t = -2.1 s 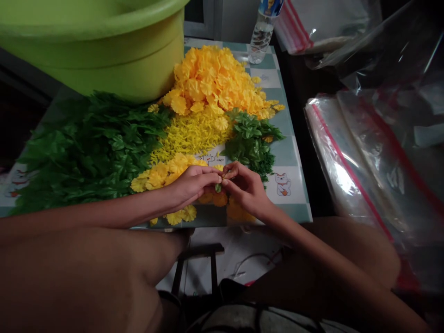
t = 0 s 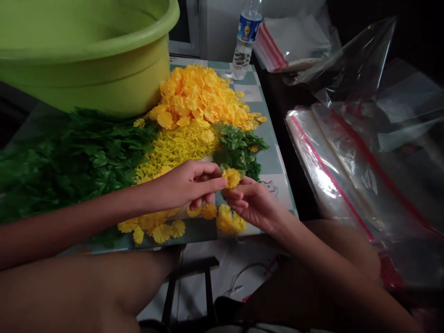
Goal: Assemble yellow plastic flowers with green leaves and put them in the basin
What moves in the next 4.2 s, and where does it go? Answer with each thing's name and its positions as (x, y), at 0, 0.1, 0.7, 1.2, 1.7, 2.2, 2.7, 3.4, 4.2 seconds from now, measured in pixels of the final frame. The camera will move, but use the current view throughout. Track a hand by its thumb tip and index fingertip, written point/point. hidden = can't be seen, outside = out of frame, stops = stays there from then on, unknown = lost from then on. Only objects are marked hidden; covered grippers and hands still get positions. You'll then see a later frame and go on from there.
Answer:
left hand: (230, 185)/(219, 192) (231, 181)/(218, 194) (223, 188)/(217, 198) (124, 54)/(138, 98) (185, 185)/(190, 177) (188, 181)/(190, 181) (199, 176)/(196, 180) (195, 185)/(195, 187) (197, 180)/(184, 193)
right hand: (234, 196)/(236, 179) (234, 196)/(237, 181) (228, 187)/(227, 180) (217, 175)/(214, 175) (206, 171)/(202, 177) (216, 164)/(210, 165) (214, 175)/(215, 173) (202, 197)/(195, 203) (198, 189)/(205, 191)

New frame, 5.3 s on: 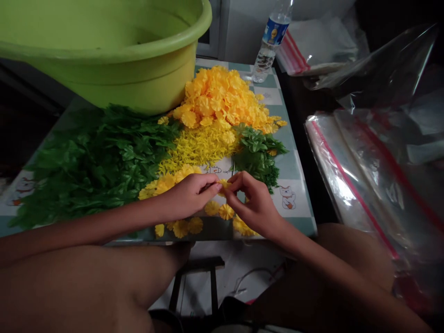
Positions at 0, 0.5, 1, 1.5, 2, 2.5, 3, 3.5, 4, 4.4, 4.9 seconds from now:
yellow plastic flower head: (224, 186) (223, 184) (223, 186) (225, 185) (228, 184) (234, 181) (232, 180) (227, 181) (226, 183) (226, 185) (226, 188)
left hand: (222, 187)/(216, 198) (221, 188)/(209, 198) (221, 189)/(210, 199) (221, 190)/(212, 199) (225, 189)/(215, 200) (232, 204)/(227, 202) (234, 187)/(230, 199) (235, 186)/(228, 200) (219, 175)/(221, 183) (225, 180)/(224, 193) (223, 191)/(224, 201)
right hand: (225, 192)/(232, 197) (224, 192)/(228, 195) (223, 195)/(230, 197) (225, 192)/(233, 191) (226, 185)/(231, 190) (233, 177)/(237, 189) (238, 178)/(240, 186) (232, 185)/(231, 183) (242, 224)/(238, 227) (234, 221)/(229, 224) (237, 195)/(234, 193)

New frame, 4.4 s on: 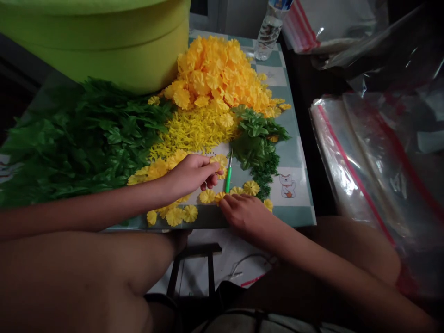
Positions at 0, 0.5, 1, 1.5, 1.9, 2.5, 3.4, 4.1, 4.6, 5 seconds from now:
yellow plastic flower head: (221, 172) (221, 174) (220, 177) (224, 182) (222, 184) (221, 188) (249, 164) (248, 168) (224, 167) (224, 167)
left hand: (220, 166)/(218, 180) (218, 178)/(219, 189) (219, 188)/(215, 196) (220, 191)/(214, 200) (218, 193)/(215, 205) (222, 193)/(214, 208) (218, 176)/(213, 181) (223, 161)/(219, 167) (227, 160)/(225, 170) (223, 170)/(223, 166)
right hand: (229, 210)/(224, 213) (233, 182)/(229, 179) (225, 189)/(229, 192) (227, 190)/(233, 195) (222, 190)/(227, 196) (220, 190)/(226, 192) (243, 164)/(242, 164) (242, 172)/(246, 167) (229, 181)/(235, 183) (229, 179)/(234, 185)

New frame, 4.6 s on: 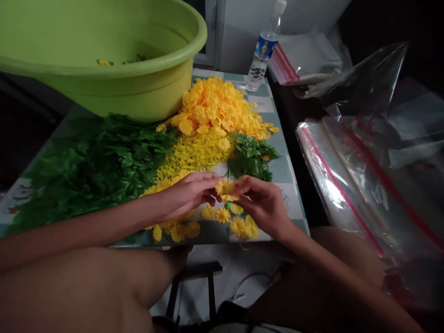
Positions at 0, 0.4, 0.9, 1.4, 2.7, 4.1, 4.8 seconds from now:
yellow plastic flower head: (225, 187) (225, 187) (228, 187) (227, 201) (252, 171) (222, 203) (228, 196)
green plastic leaf: hidden hidden hidden hidden hidden (194, 199) (218, 187)
left hand: (228, 181)/(226, 190) (224, 189)/(224, 185) (225, 192)/(226, 190) (221, 200)/(226, 203) (145, 159)/(152, 148) (195, 185)/(205, 177) (218, 195)/(217, 195)
right hand: (229, 198)/(235, 201) (230, 197)/(234, 202) (232, 194)/(231, 202) (224, 203)/(228, 195) (248, 172)/(253, 171) (220, 206)/(224, 199) (227, 202)/(224, 202)

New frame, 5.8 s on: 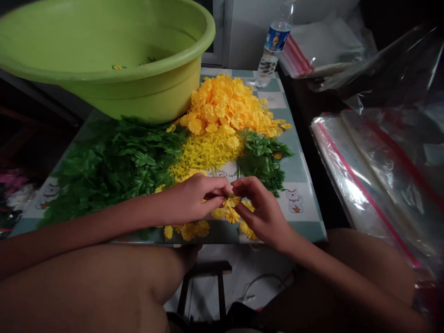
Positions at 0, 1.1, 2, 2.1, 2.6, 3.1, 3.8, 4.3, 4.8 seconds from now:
yellow plastic flower head: (232, 199) (265, 170) (254, 179) (257, 176) (256, 178) (251, 183) (250, 185) (243, 203) (239, 206)
green plastic leaf: (228, 195) hidden hidden hidden hidden hidden (240, 190) (233, 201) (235, 200)
left hand: (224, 200)/(228, 202) (231, 204)/(221, 208) (229, 204)/(218, 208) (229, 204)/(219, 208) (239, 212)/(234, 203) (238, 201)/(231, 205) (230, 196)/(221, 207) (229, 193)/(223, 205) (231, 199)/(225, 211)
right hand: (235, 203)/(232, 195) (263, 172)/(269, 170) (258, 183)/(253, 179) (256, 179)/(258, 175) (252, 179)/(259, 181) (247, 185)/(259, 184) (247, 189)/(255, 187) (242, 202)/(246, 199) (245, 205)/(240, 208)

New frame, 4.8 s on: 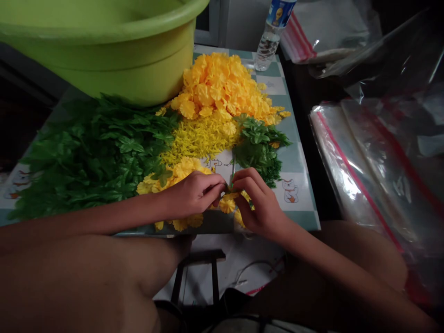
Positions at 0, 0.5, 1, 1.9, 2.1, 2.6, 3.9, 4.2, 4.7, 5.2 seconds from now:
yellow plastic flower head: (233, 195) (231, 196) (232, 197) (233, 198) (233, 198) (232, 197) (231, 191) (227, 192) (221, 197) (220, 189)
green plastic leaf: (230, 189) (228, 189) (229, 191) (228, 191) (228, 191) (227, 191) (229, 186) (229, 187) (223, 194) (222, 180)
left hand: (225, 188)/(218, 201) (224, 190)/(220, 201) (223, 191)/(220, 200) (221, 190)/(215, 199) (221, 188)/(215, 199) (222, 188)/(215, 199) (220, 189)/(213, 202) (215, 193)/(212, 204) (212, 200)/(208, 209) (223, 201)/(206, 203)
right hand: (239, 194)/(234, 197) (238, 196)/(231, 198) (235, 199)/(230, 200) (236, 200)/(233, 201) (237, 199)/(232, 200) (235, 198)/(232, 200) (234, 192)/(233, 195) (229, 195)/(234, 201) (226, 203)/(231, 204) (220, 189)/(227, 188)

